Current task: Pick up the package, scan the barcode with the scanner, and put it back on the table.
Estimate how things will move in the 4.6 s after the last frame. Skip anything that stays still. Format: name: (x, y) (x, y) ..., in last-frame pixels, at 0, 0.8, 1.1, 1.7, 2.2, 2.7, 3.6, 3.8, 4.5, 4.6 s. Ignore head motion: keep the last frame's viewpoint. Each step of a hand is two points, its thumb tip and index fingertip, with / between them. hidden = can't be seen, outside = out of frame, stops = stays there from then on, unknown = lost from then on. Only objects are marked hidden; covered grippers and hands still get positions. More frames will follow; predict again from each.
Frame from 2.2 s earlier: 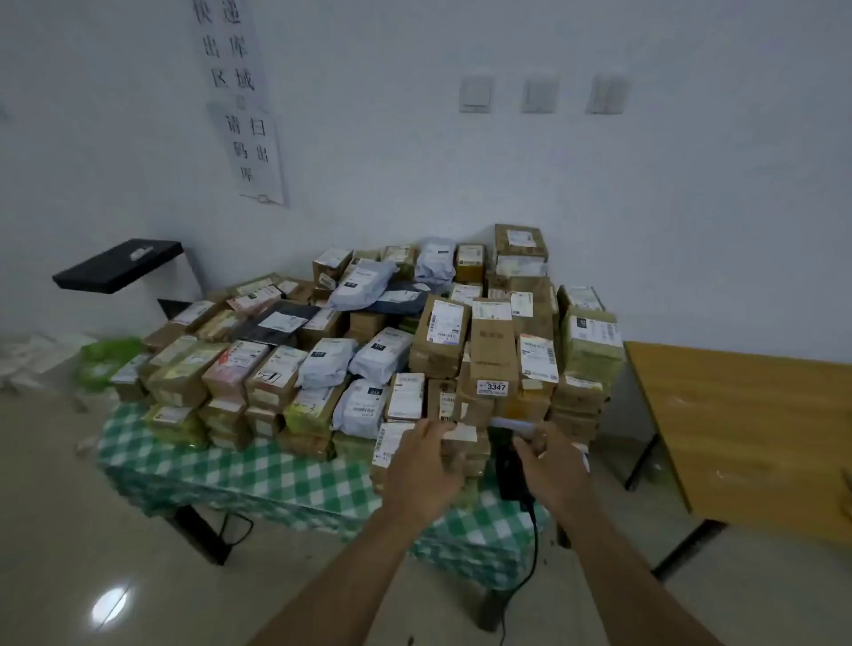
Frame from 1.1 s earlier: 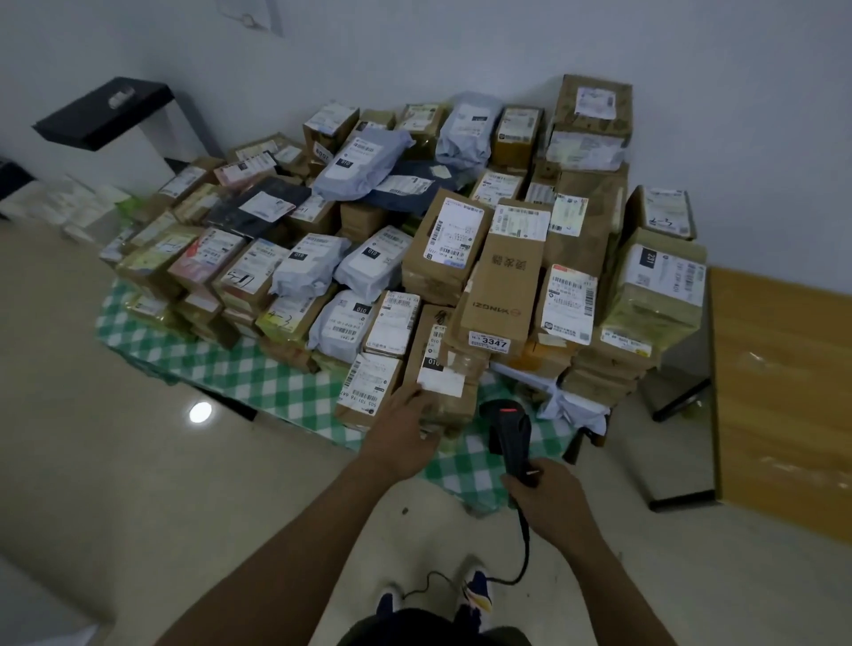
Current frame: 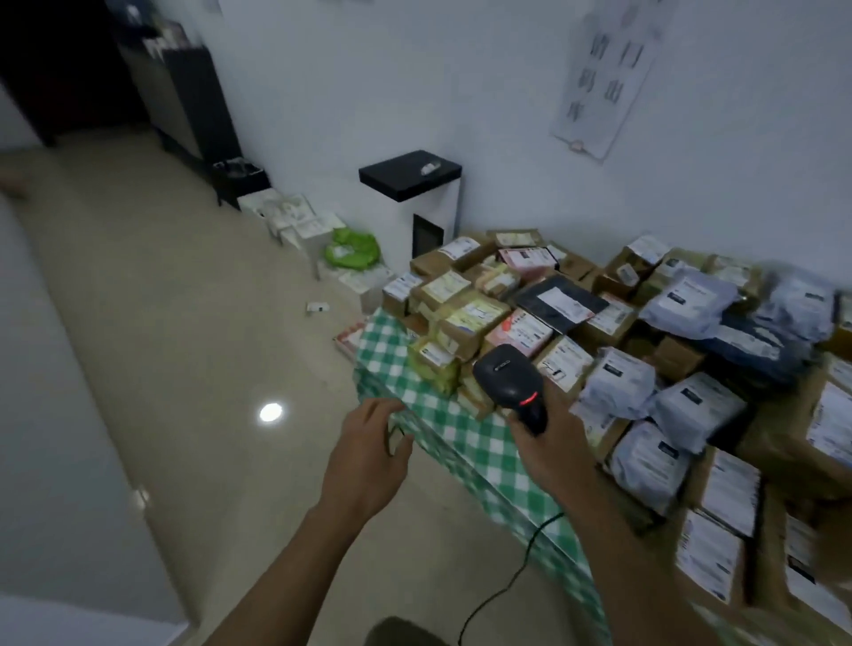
black handheld barcode scanner: (513, 382) (415, 193) (438, 167) (491, 157) (525, 194) (529, 206) (512, 167) (505, 164) (484, 168) (482, 167)
small cardboard box with blue dot: (516, 240) (516, 240) (516, 240) (516, 240) (515, 238) (517, 245) (491, 167) (485, 167) stops
left hand: (411, 435)/(404, 404) (366, 235)/(365, 219) (398, 202)/(400, 192) (466, 199)/(473, 196) (501, 236)/(500, 235) (501, 248)/(501, 233) (479, 164)/(479, 155) (472, 162)/(475, 155) (476, 166)/(469, 141) (477, 165)/(470, 141)
right hand: (507, 416)/(516, 397) (396, 203)/(404, 201) (421, 168)/(427, 175) (479, 155)/(483, 162) (514, 194)/(516, 194) (519, 206)/(521, 205) (491, 164)/(507, 170) (484, 163)/(498, 166) (473, 174)/(476, 169) (472, 171)/(474, 171)

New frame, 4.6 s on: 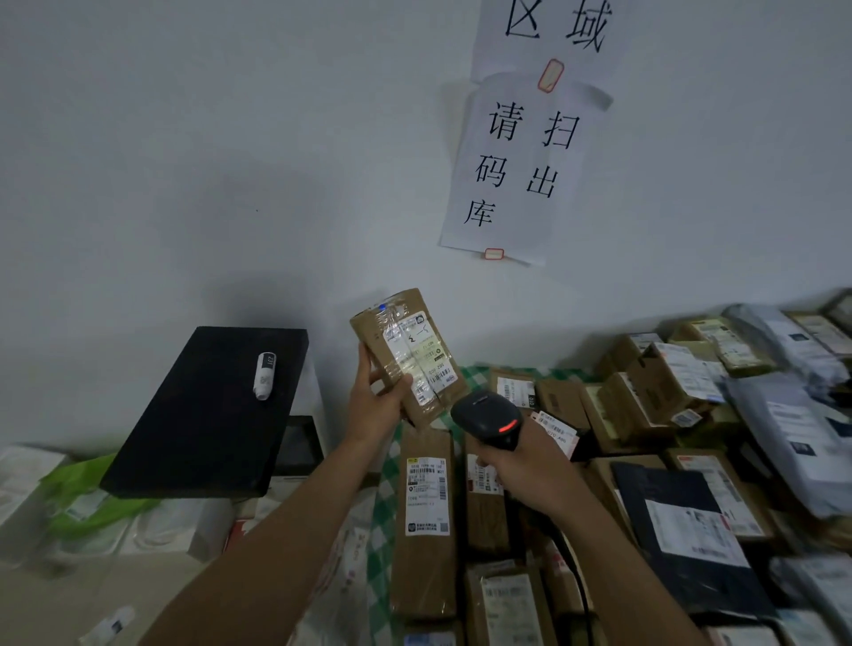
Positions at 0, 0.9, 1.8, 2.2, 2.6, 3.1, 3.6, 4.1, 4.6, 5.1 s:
black handheld barcode scanner: (490, 424) (493, 417) (498, 399) (492, 405) (489, 456) (485, 490) (470, 496) (521, 482) (524, 471) (504, 463)
small cardboard box with blue dot: (409, 357) (413, 349) (432, 389) stops
long cardboard box with yellow-cornered white label: (425, 521) (425, 521) (425, 521) (425, 521) (425, 517) (411, 516) (398, 485) (446, 469) (428, 470) (397, 449)
left hand: (412, 378)/(364, 333) (412, 372)/(367, 334) (419, 393)/(417, 379) (424, 399)/(399, 382) (433, 514)/(398, 487) (414, 536)/(397, 506) (397, 516)/(362, 476) (439, 509)/(416, 453) (424, 524)/(388, 435) (410, 501)/(366, 427)
right hand: (474, 441)/(477, 436) (473, 430)/(476, 421) (482, 404)/(484, 408) (475, 412)/(479, 412) (470, 466)/(472, 459) (465, 503)/(467, 492) (442, 502)/(450, 482) (474, 521)/(493, 470) (496, 478)/(505, 459) (472, 467)/(471, 468)

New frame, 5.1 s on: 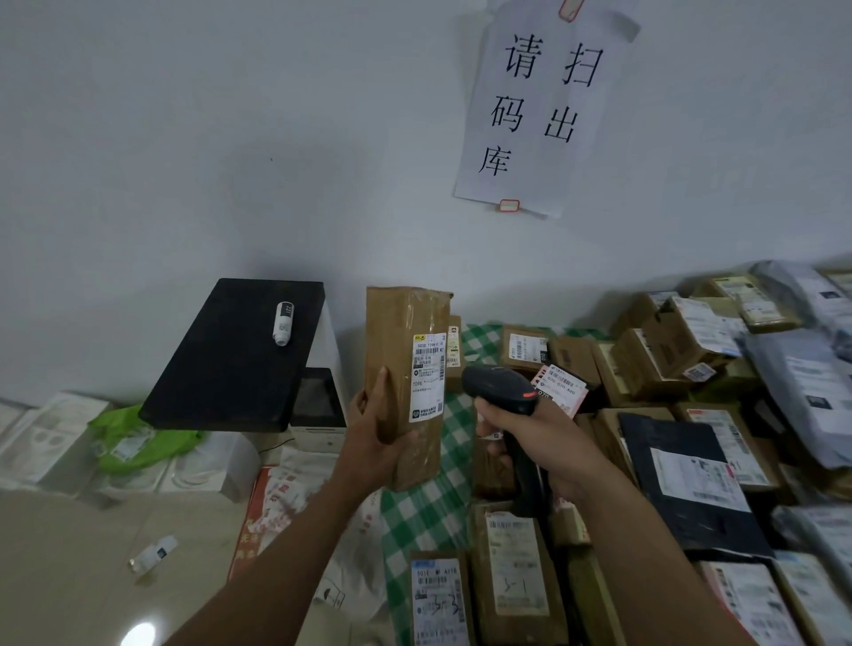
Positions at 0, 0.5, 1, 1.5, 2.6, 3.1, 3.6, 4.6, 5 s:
black handheld barcode scanner: (507, 397) (507, 401) (506, 420) (488, 426) (509, 565) (481, 556) (414, 570) (425, 569) (494, 565)
long cardboard box with yellow-cornered white label: (406, 386) (410, 391) (418, 442) (404, 432) (417, 488) stops
small cardboard box with blue-striped label: (439, 599) (439, 599) (439, 599) (439, 599) (442, 625) (372, 572) (335, 534) (329, 557) (392, 643)
left hand: (419, 436)/(377, 367) (421, 440)/(381, 373) (419, 474)/(399, 425) (408, 467)/(401, 432) outside/(406, 570) (392, 597)/(324, 528) (362, 540)/(290, 500) (361, 545)/(302, 507) (402, 630)/(367, 553)
right hand: (476, 400)/(475, 402) (474, 404)/(475, 417) (479, 423)/(480, 420) (462, 437)/(465, 437) (479, 577)/(482, 561) (455, 574)/(458, 556) (389, 599)/(390, 581) (400, 598)/(400, 578) (467, 581)/(470, 569)

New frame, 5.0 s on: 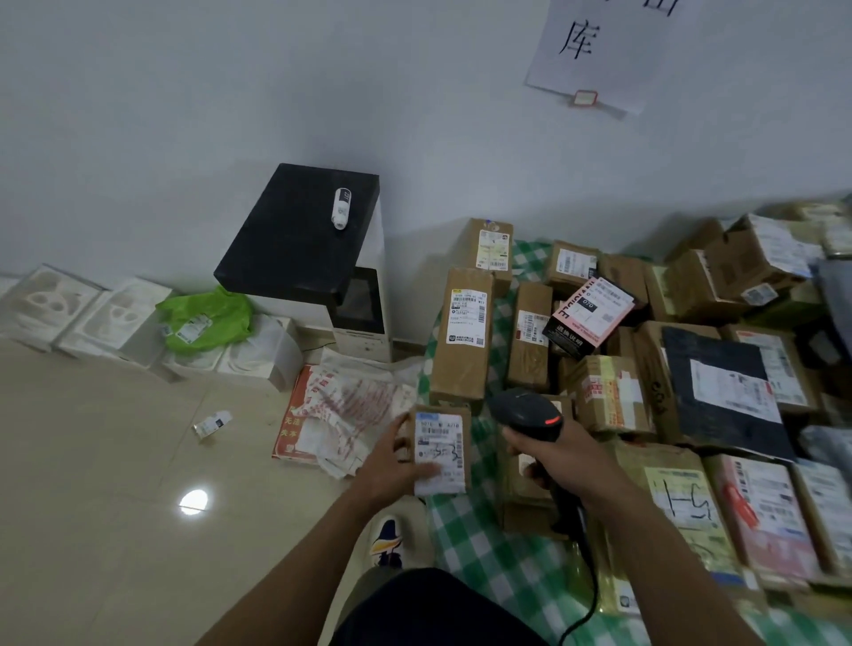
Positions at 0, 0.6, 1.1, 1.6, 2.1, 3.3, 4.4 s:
black handheld barcode scanner: (530, 418) (566, 432) (616, 458) (619, 445) (601, 405) (562, 402) (559, 273)
small cardboard box with blue-striped label: (441, 450) (455, 441) stops
taped cardboard box with pale yellow label: (522, 466) (522, 466) (556, 441) (557, 433) (528, 375) (486, 337) (500, 212)
left hand: (437, 471)/(410, 413) (456, 443)/(443, 416) (556, 483)/(495, 424) (528, 489)/(492, 405) (511, 416)/(454, 342) (480, 381)/(441, 315) (487, 240)/(485, 221)
right hand: (504, 428)/(508, 420) (540, 436)/(542, 427) (584, 460)/(584, 462) (585, 447)/(596, 432) (571, 412)/(575, 397) (534, 413)/(534, 394) (538, 279)/(542, 271)

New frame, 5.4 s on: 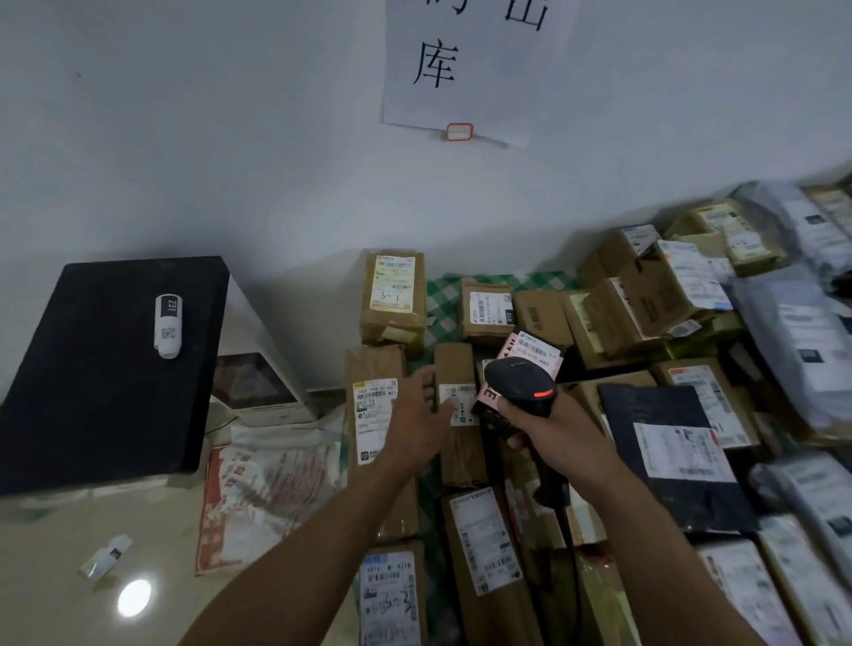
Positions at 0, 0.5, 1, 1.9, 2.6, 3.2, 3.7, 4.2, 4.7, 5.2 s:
black handheld barcode scanner: (523, 390) (558, 435) (557, 437) (582, 473) (517, 494) (512, 502) (509, 496) (540, 511) (615, 609) (576, 605)
narrow long cardboard box: (459, 413) (461, 409) (457, 393) (503, 432) (422, 407) (413, 406) (376, 431) (391, 422) (407, 440) (401, 478)
pink and black box: (524, 362) (524, 362) (525, 373) hidden (491, 373) stops
left hand: (453, 399)/(445, 374) (475, 457)/(438, 415) (460, 436)/(434, 414) (498, 483)/(458, 418) (394, 438)/(400, 372) (384, 437)/(392, 377) (374, 462)/(363, 431) (394, 447)/(365, 421) (472, 546)/(433, 490) (403, 490)/(374, 462)
right hand: (501, 398)/(499, 388) (534, 440)/(531, 423) (538, 443)/(539, 422) (526, 495)/(533, 453) (488, 525)/(494, 470) (482, 534)/(491, 472) (481, 528)/(487, 472) (511, 537)/(519, 522) (581, 626)/(580, 609) (550, 634)/(547, 586)

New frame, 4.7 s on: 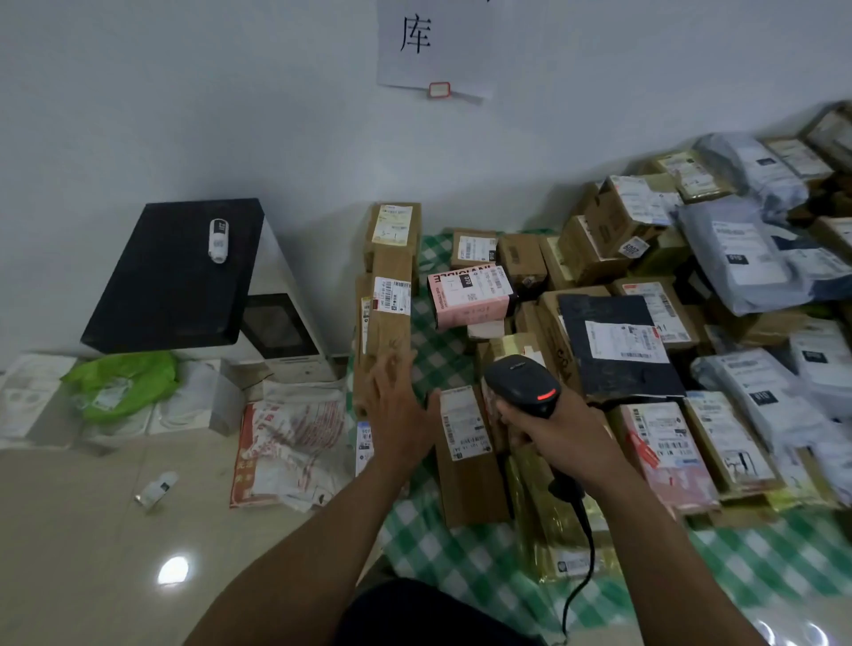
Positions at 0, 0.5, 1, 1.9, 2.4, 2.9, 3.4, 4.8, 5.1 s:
black handheld barcode scanner: (524, 390) (503, 401) (499, 394) (543, 446) (544, 440) (508, 430) (503, 431) (489, 472) (504, 480)
narrow long cardboard box: (390, 310) (377, 312) (371, 308) (420, 383) stops
flat brown cardboard box with white label: (469, 454) (469, 454) (469, 454) (466, 451) (456, 440) (430, 398) (399, 383) (457, 538) (459, 545)
left hand: (439, 393)/(410, 351) (387, 352)/(367, 336) (369, 347)/(373, 337) (476, 482)/(453, 454) (465, 488)/(431, 440) (440, 462)/(382, 402) (409, 444)/(360, 391) (441, 578)/(433, 519) (451, 578)/(448, 556)
right hand: (500, 402)/(500, 394) (480, 416)/(484, 394) (476, 410)/(481, 398) (515, 458)/(518, 434) (517, 452)/(521, 426) (480, 445)/(485, 409) (476, 447)/(474, 434) (464, 491)/(465, 479) (478, 496)/(477, 483)

